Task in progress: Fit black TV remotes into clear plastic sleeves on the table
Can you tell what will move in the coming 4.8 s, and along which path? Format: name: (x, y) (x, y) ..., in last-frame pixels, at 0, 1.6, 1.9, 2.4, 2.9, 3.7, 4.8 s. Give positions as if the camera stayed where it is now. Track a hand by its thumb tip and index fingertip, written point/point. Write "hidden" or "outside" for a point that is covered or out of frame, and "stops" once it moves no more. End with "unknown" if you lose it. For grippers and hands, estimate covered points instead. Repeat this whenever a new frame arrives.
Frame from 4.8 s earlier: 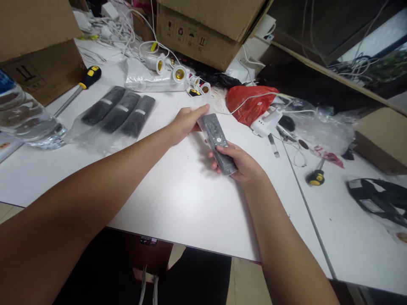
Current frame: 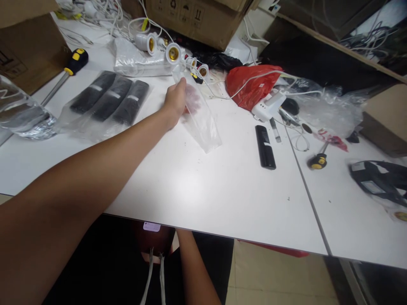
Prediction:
clear plastic sleeve: (198, 117) (198, 118) (205, 121) (205, 123) (207, 126) (205, 121) (210, 118)
left hand: (183, 77)/(191, 88) (185, 75)/(192, 89) (200, 89)/(200, 92) (206, 98)/(201, 91) (189, 77)/(189, 91) (190, 71)/(182, 93) (199, 109)/(197, 101)

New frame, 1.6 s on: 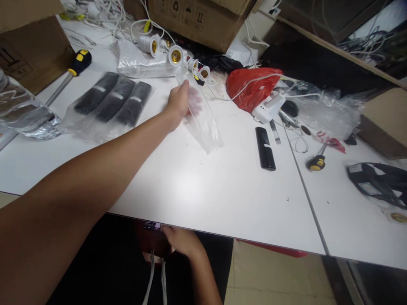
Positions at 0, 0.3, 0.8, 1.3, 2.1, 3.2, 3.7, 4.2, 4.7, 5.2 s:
clear plastic sleeve: (200, 119) (207, 122) (206, 122) (210, 126) (209, 122) (212, 119) (203, 119) (203, 119) (205, 117) (209, 116)
left hand: (188, 77)/(194, 90) (203, 90)/(202, 93) (208, 100)/(204, 93) (192, 79)/(191, 92) (192, 73)/(184, 95) (201, 110)/(198, 102) (199, 111)/(195, 98) (198, 109)/(192, 96) (199, 94)/(199, 92) (204, 108)/(198, 116)
right hand: (159, 238)/(150, 243) (239, 178)/(232, 172) (216, 118)/(219, 129) (218, 124)/(224, 133) (221, 123)/(230, 133) (238, 115)/(238, 118) (203, 128)/(211, 116) (209, 128)/(220, 118) stops

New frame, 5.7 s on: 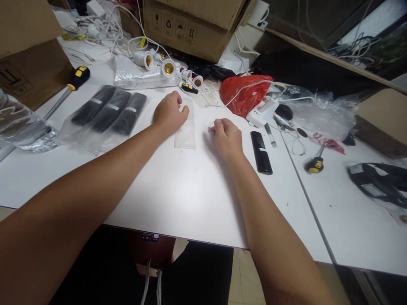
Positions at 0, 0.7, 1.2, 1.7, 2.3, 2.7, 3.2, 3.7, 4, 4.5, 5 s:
clear plastic sleeve: (186, 125) (184, 144) stops
black TV remote: (129, 114) (129, 114) (130, 112) (159, 118) (203, 128) (207, 125) (210, 128) (212, 132) (211, 131) (215, 134) (217, 133)
clear plastic sleeve: (125, 122) (125, 122) (128, 116) (160, 126) (212, 141) (215, 134) (218, 136) (219, 138) (218, 136) (216, 131) (206, 113)
left hand: (184, 109)/(184, 104) (191, 135)/(193, 131) (154, 106)/(142, 96) unknown
right hand: (216, 120)/(211, 127) (212, 126)/(207, 126) (213, 125)/(208, 125) (216, 126)/(211, 124) (209, 132)/(203, 134) (211, 135)/(205, 129) (213, 143)/(207, 140) (213, 142)/(207, 139) (213, 141)/(207, 137) (213, 139)/(206, 134) (216, 144)/(208, 138)

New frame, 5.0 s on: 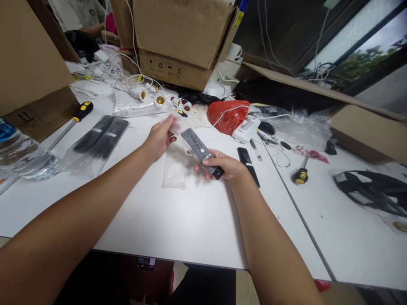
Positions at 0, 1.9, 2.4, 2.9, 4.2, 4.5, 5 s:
black TV remote: (202, 153) (237, 163) (237, 163) (237, 163) (235, 163) stops
clear plastic sleeve: (189, 138) (171, 138) (176, 141) (178, 144) (182, 147) stops
left hand: (174, 113)/(178, 120) (148, 116)/(154, 111) (152, 117)/(159, 114) (156, 116)/(163, 116) (160, 115)/(165, 117) stops

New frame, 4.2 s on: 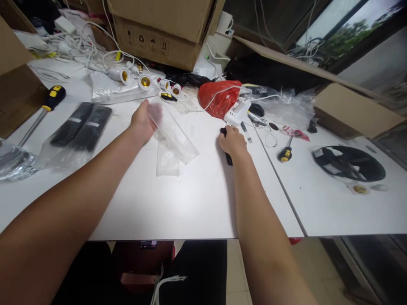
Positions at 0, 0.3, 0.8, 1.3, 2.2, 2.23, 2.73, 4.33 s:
clear plastic sleeve: (174, 134) (175, 134) (174, 133) (175, 122) (180, 125) (180, 126) (180, 134) (173, 145)
left hand: (147, 99)/(153, 101) (146, 98)/(154, 100) (147, 97)/(154, 98) (143, 92)/(154, 98) (151, 97)/(153, 111) (151, 97)/(152, 110) (133, 94)/(135, 96) (156, 109)/(156, 108)
right hand: (222, 135)/(225, 129) (223, 134)/(224, 129) (214, 124)/(216, 118) (193, 131)/(197, 136) (206, 130)/(205, 128) (206, 130)/(204, 129) (210, 138)/(205, 135) (199, 152)/(184, 150)

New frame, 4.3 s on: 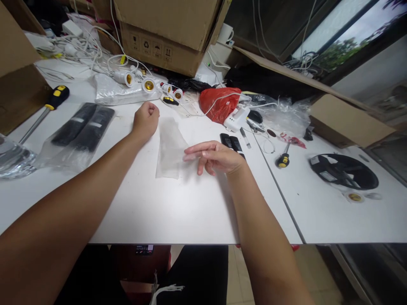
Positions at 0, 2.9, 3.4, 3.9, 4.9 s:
right hand: (201, 156)/(186, 153) (196, 142)/(196, 144) (191, 143)/(192, 146) (194, 140)/(195, 143) (194, 136)/(195, 140)

